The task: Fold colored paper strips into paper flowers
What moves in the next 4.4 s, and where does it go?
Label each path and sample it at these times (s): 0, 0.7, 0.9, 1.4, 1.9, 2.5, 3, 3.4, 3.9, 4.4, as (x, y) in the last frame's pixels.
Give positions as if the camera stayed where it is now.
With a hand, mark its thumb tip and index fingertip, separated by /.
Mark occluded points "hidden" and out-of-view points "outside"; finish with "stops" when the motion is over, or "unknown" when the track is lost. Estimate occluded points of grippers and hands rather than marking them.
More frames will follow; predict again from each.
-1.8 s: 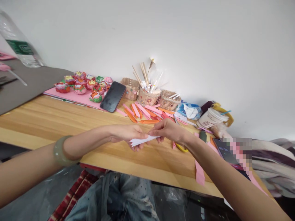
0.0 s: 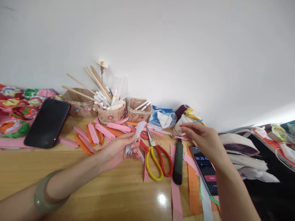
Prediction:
bundle of folded paper strips: (136, 136) (131, 129) (130, 129) (133, 132) (130, 125) (130, 125) (131, 125) (133, 127) (133, 127) (140, 137)
left hand: (139, 136)/(136, 142) (133, 129)/(130, 134) (133, 129)/(130, 134) (134, 130)/(136, 133) (130, 124)/(133, 129) (128, 126)/(132, 127) (130, 122)/(129, 130) (133, 124)/(131, 131) (132, 124)/(128, 130) (139, 133)/(133, 137)
right hand: (181, 127)/(178, 127) (171, 138)/(163, 138) (173, 141)/(166, 142) (167, 120)/(167, 118) (130, 130)/(131, 136) (128, 128)/(132, 134) (128, 129)/(131, 123) (131, 132)/(133, 128) (133, 131)/(133, 130) (136, 136)/(136, 140)

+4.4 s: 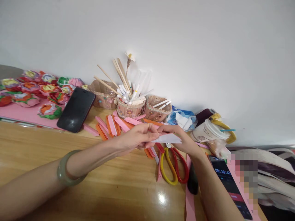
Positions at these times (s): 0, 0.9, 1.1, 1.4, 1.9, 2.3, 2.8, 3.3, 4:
bundle of folded paper strips: (162, 138) (150, 128) (149, 128) (150, 127) (152, 126) (160, 148) (152, 132) (152, 127) (155, 130)
left hand: (164, 134)/(155, 137) (149, 126)/(148, 129) (149, 123)/(148, 127) (149, 121)/(146, 126) (152, 119)/(147, 124) (162, 142)/(155, 144) (152, 131)/(149, 135) (152, 121)/(146, 126) (155, 122)/(154, 131)
right hand: (157, 136)/(156, 141) (153, 132)/(149, 133) (152, 134)/(148, 134) (154, 133)/(149, 135) (156, 134)/(149, 134) (158, 140)/(156, 145) (155, 133)/(153, 138) (155, 133)/(151, 137) (162, 127)/(158, 127)

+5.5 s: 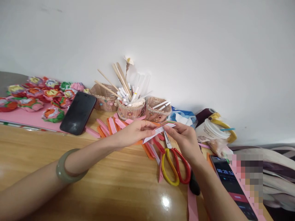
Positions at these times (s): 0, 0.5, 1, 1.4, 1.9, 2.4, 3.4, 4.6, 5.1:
bundle of folded paper strips: (158, 131) (152, 126) (155, 128) (155, 128) (158, 134) (158, 137) (155, 130) (150, 129) (154, 134)
left hand: (158, 134)/(162, 132) (153, 125)/(155, 124) (155, 128)/(158, 129) (156, 128)/(159, 125) (161, 134)/(165, 130) (163, 137)/(170, 133) (156, 127)/(154, 124) (150, 121)/(148, 123) (158, 131)/(156, 128)
right hand: (163, 125)/(159, 128) (161, 132)/(157, 135) (161, 128)/(160, 129) (163, 132)/(154, 127) (163, 132)/(158, 122) (164, 133)/(159, 125) (160, 131)/(158, 134) (156, 132)/(153, 135) (157, 133)/(153, 128)

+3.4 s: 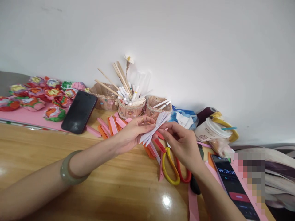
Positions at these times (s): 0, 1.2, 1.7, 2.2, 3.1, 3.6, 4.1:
bundle of folded paper strips: (155, 129) (150, 128) (155, 133) (154, 132) (153, 132) (153, 130) (159, 138)
left hand: (157, 126)/(155, 123) (150, 120)/(148, 122) (158, 129)/(156, 127) (155, 127)/(155, 128) (153, 128)/(162, 128) (151, 130)/(159, 128) (157, 129)/(156, 126)
right hand: (160, 130)/(158, 133) (156, 131)/(154, 134) (157, 132)/(154, 127) (156, 133)/(151, 135) (159, 130)/(157, 131) stops

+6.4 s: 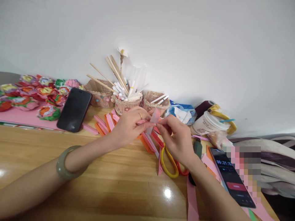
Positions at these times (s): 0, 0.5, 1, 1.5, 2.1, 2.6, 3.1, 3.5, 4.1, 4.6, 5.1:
bundle of folded paper strips: (153, 122) (153, 123) (152, 129) (152, 123) (149, 124) (150, 121) (148, 119) (149, 120) (153, 122) (178, 143) (178, 143)
red and yellow scissors: (170, 155) (170, 155) (170, 155) (170, 155) (170, 155) (170, 155) (170, 150) (188, 156) (214, 204) (201, 185) (199, 178)
left hand: (154, 122)/(151, 126) (157, 127)/(154, 125) (153, 127)/(156, 122) (151, 121)/(152, 111) (153, 120)/(151, 123) (156, 119)/(152, 121) (155, 121)/(149, 119) (155, 121)/(149, 120) (159, 123)/(156, 122) (184, 144)/(178, 145) (185, 143)/(180, 144)
right hand: (159, 124)/(158, 129) (160, 123)/(159, 130) (161, 123)/(161, 131) (161, 124)/(158, 129) (160, 125)/(156, 126) (172, 121)/(171, 112) (170, 158)/(173, 149) (182, 153)/(184, 161) (206, 192)/(190, 200) (191, 168)/(182, 181) (195, 166)/(179, 178)

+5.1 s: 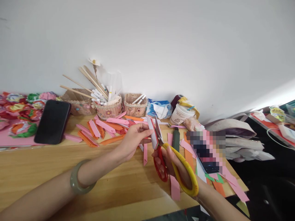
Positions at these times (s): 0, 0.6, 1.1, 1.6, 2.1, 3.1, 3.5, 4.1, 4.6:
bundle of folded paper strips: (152, 131) (151, 130) (133, 132) (115, 134) (115, 135) (119, 138) stops
red and yellow scissors: (166, 153) (166, 153) (156, 144) (156, 140) stops
left hand: (156, 130)/(154, 132) (155, 129)/(153, 130) (134, 132)/(137, 130) (118, 132)/(120, 128) (114, 133)/(116, 131) (118, 157)/(120, 119) (120, 162)/(117, 119) (113, 146)/(116, 131) (113, 139)/(114, 139)
right hand: (164, 146)/(156, 159) (161, 143)/(157, 157) (157, 149)/(160, 143) (114, 153)/(116, 116) (119, 147)/(117, 119) (121, 139)/(118, 134) (122, 139)/(120, 140) (122, 138)/(120, 137) (122, 140)/(119, 139)

